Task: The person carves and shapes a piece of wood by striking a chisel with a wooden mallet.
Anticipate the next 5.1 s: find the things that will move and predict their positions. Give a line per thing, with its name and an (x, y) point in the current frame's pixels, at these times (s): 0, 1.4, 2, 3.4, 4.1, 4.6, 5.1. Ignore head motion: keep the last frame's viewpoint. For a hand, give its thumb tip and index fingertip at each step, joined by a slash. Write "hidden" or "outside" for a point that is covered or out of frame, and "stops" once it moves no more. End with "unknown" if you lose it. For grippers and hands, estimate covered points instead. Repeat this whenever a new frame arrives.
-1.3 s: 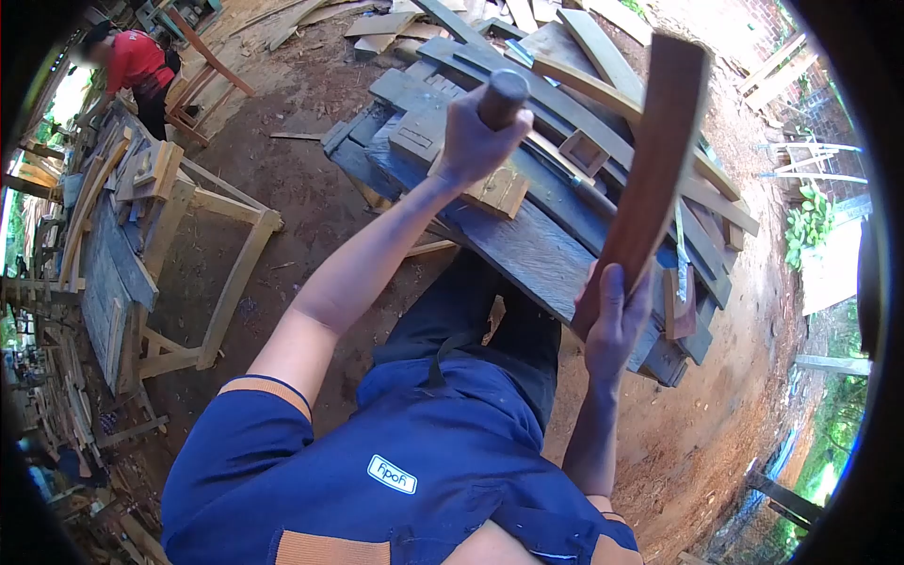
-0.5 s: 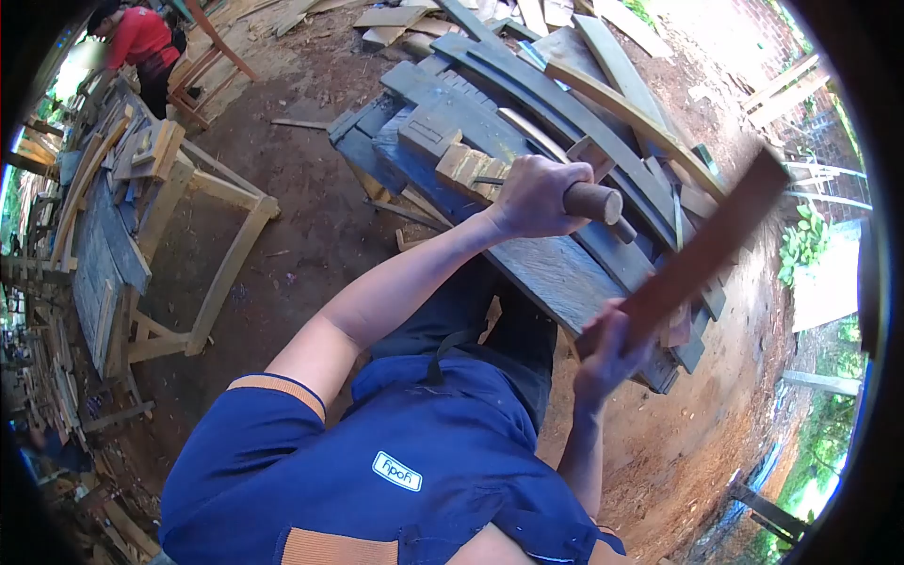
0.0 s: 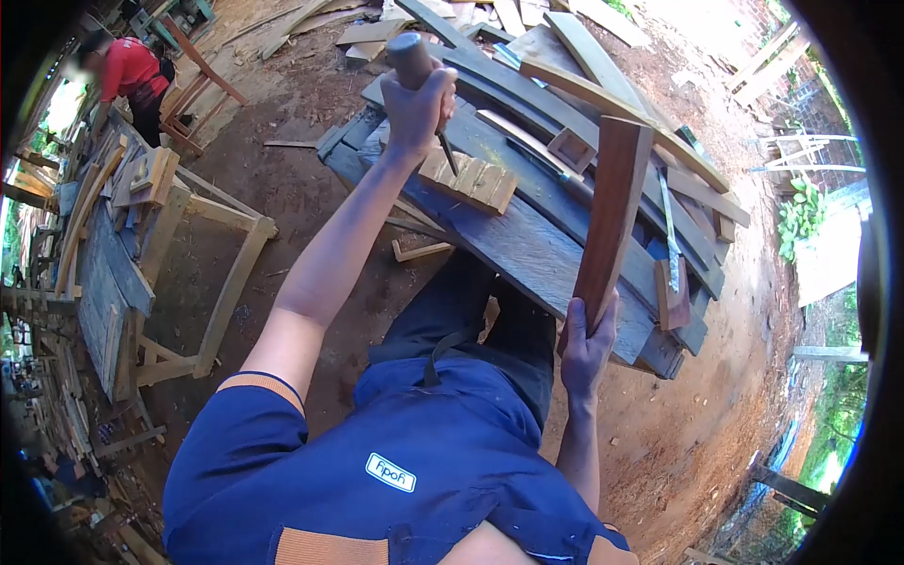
chisel with round wooden handle: (422, 102) (516, 182) (416, 110) (499, 166) (456, 127) (428, 121) (466, 142)
long reddish-brown wooden mallet bar: (607, 226) (624, 185) (584, 217) (719, 245) (598, 211) (601, 216) (621, 190)
left hand: (455, 72)/(445, 73) (559, 197)/(550, 175) (444, 81)/(436, 82) (541, 175)/(534, 155) (492, 120)/(487, 120) (459, 100)/(451, 102) (502, 130)/(494, 134)
right hand: (576, 298)/(595, 273) (580, 287)/(605, 255) (560, 295)/(571, 282) (570, 297)/(594, 265) (561, 284)/(574, 266) (568, 291)/(578, 273) (574, 276)/(582, 256)

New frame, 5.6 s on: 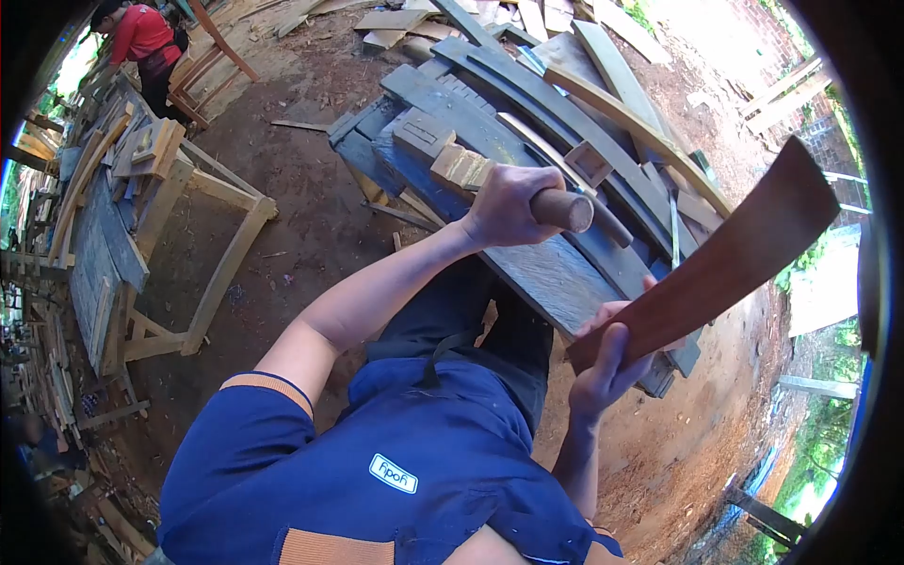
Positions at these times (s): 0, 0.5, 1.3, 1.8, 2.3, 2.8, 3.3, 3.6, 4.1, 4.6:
chisel with round wooden handle: (525, 201) (445, 113) (481, 125) (483, 126) (502, 130) (461, 136) (456, 122) (476, 125) (491, 124) (499, 126)
long reddish-brown wooden mallet bar: (718, 271) (613, 241) (603, 241) (606, 191) (583, 160) (546, 207) (521, 236) (521, 237) (520, 236) (701, 149)
left hand: (563, 216)/(555, 197) (479, 91)/(472, 94) (517, 112)/(505, 118) (517, 113)/(511, 119) (541, 126)/(531, 115) (493, 117)/(485, 124) (497, 99)/(486, 102) (515, 109)/(504, 116) (533, 118)/(519, 121) (538, 119)/(525, 117)
right hand: (608, 319)/(624, 291) (578, 313)/(593, 294) (573, 312)/(589, 290) (576, 280)/(597, 251) (570, 251)/(593, 215) (537, 268)/(558, 239) (521, 285)/(540, 258) (523, 285)/(540, 258) (521, 286)/(538, 258) (640, 225)/(660, 188)

